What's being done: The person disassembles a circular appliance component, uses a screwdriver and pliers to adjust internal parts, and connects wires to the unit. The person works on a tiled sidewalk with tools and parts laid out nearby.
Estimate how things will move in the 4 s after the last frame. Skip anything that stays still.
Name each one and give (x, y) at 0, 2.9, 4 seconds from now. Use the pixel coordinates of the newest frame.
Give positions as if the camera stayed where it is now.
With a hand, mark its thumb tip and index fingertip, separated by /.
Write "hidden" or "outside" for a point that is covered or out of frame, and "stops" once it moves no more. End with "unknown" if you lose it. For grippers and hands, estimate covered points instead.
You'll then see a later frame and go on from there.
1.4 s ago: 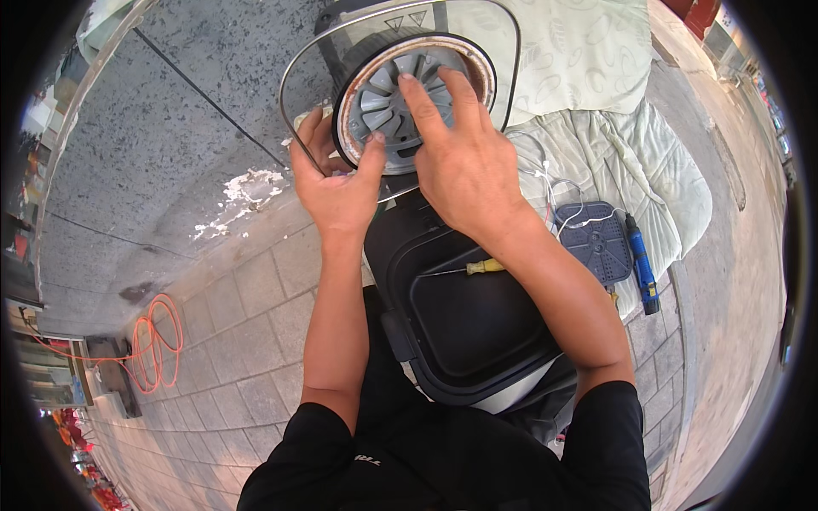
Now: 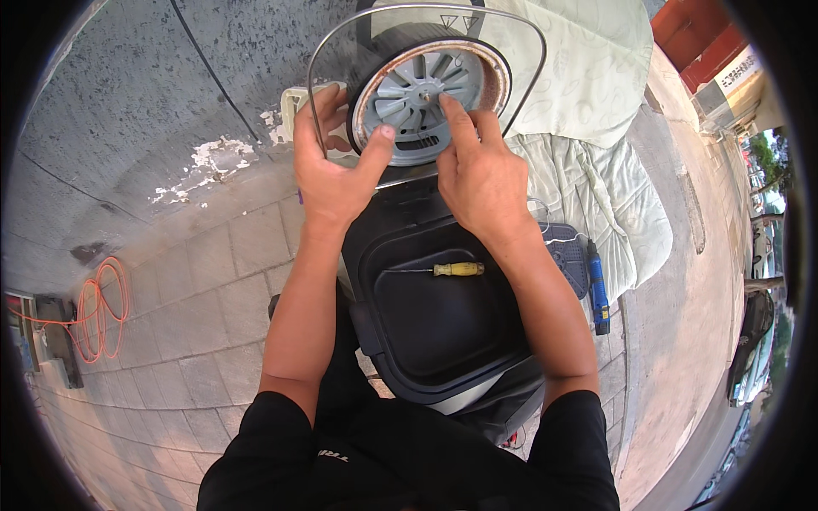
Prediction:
left hand: (386, 130)/(329, 90) (358, 115)/(339, 85) (327, 119)/(342, 84)
right hand: (454, 150)/(450, 102) (698, 467)/(718, 444) (452, 216)/(447, 209)

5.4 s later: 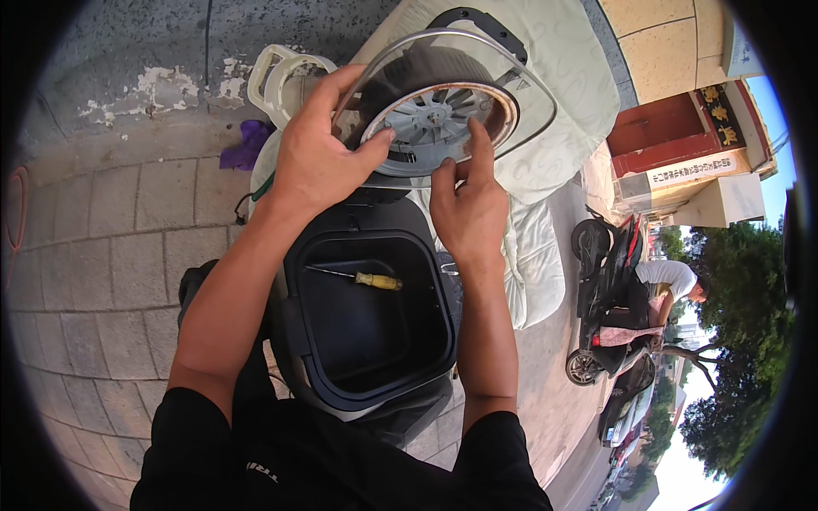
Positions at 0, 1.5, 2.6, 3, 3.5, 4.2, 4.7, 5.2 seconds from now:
yellow-handled screwdriver: (360, 277) (360, 277) (357, 274) (340, 278) (364, 223) (363, 228) (362, 220) (364, 207)
glass air fryer lid with round housing: (441, 118) (438, 115) (427, 127) (432, 115) stops
left hand: (385, 134)/(363, 69) (387, 135)/(361, 65) (381, 128)/(357, 64) (365, 133)/(347, 62) (364, 211)/(349, 215) (395, 173)/(402, 199) (385, 172)/(397, 196) (385, 166)/(391, 203)
right hand: (452, 166)/(478, 123) (451, 161)/(466, 131) (390, 296)/(388, 279) (355, 297)/(357, 282) (365, 246)/(371, 222) (392, 253)/(387, 228) (412, 215)/(405, 207) (418, 212)/(412, 205)

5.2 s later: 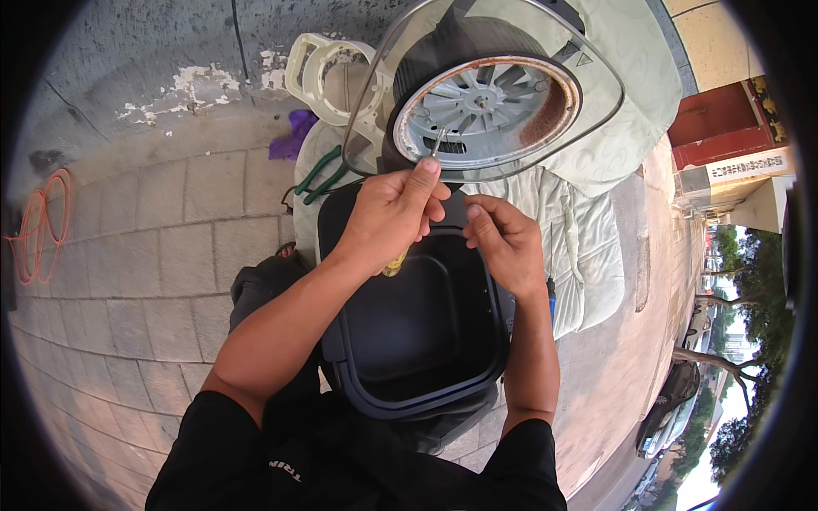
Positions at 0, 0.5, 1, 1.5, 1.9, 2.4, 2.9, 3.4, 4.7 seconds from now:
yellow-handled screwdriver: (414, 204) (417, 184) (421, 182) (420, 181) (418, 180) (419, 181) (417, 180) (417, 179) hidden
right hand: (474, 211)/(467, 202) (477, 200)/(471, 191) (494, 178)/(503, 146) (513, 152)/(538, 101) (513, 150)/(535, 102) (509, 154)/(510, 138) (514, 150)/(532, 112) (506, 153)/(521, 120) (504, 156)/(518, 123)

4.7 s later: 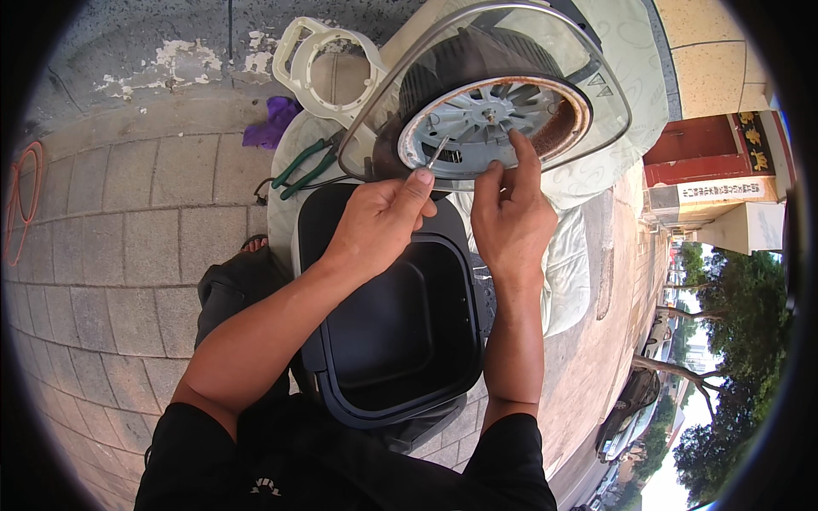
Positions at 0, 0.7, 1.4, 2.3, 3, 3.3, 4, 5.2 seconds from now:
right hand: (497, 169)/(514, 137) (488, 171)/(508, 138) (498, 169)/(509, 146) (498, 171)/(509, 147) (497, 167)/(504, 147) (496, 168)/(504, 147) (496, 168)/(502, 149) (492, 169)/(497, 152)

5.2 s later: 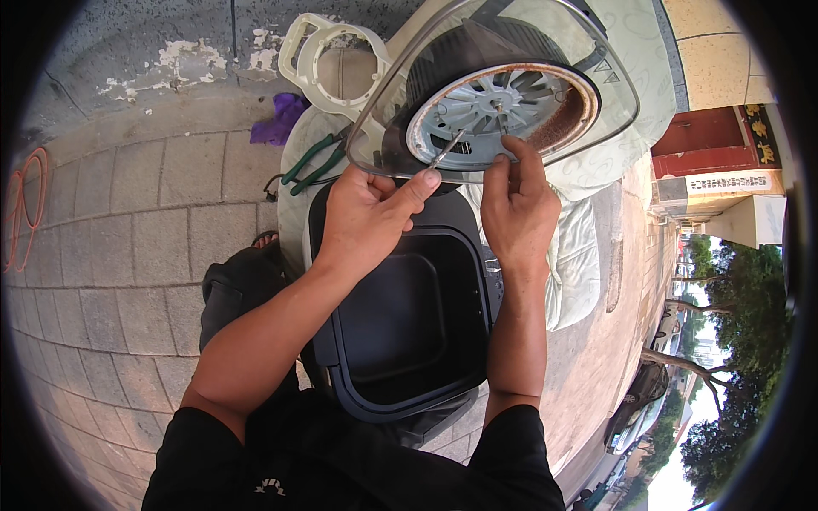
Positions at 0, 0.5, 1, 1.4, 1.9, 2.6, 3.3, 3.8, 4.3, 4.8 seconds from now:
yellow-handled screwdriver: (429, 170) (439, 168) (443, 164) stops
left hand: (433, 176)/(398, 186) (446, 173)/(409, 186) (443, 173)/(416, 169) (444, 172)/(414, 183) (442, 174)/(411, 183) (438, 173)/(406, 182) (442, 170)/(412, 179) stops
right hand: (502, 161)/(507, 144) (503, 161)/(508, 146) (506, 160)/(508, 147) (512, 161)/(512, 147) (513, 159)/(533, 125) (515, 158)/(537, 120) (519, 158)/(538, 125) (514, 162)/(512, 146) (516, 161)/(522, 139) (518, 159)/(537, 128)

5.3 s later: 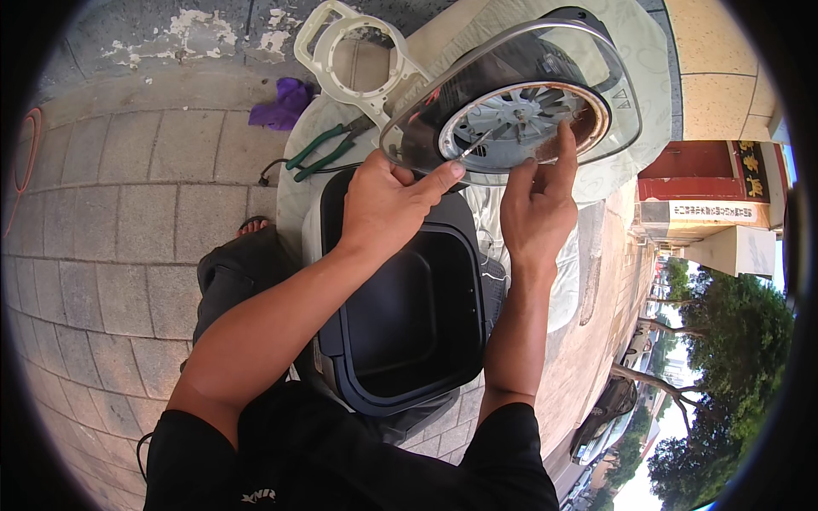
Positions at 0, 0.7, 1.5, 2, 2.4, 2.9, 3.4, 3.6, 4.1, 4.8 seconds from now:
right hand: (530, 165)/(558, 131) (529, 170)/(545, 145) (517, 175)/(518, 157) (518, 176)/(519, 158) (530, 171)/(547, 140) (521, 172)/(522, 156) (529, 170)/(534, 149) (536, 165)/(564, 134) (523, 172)/(529, 149) (526, 169)/(539, 141)

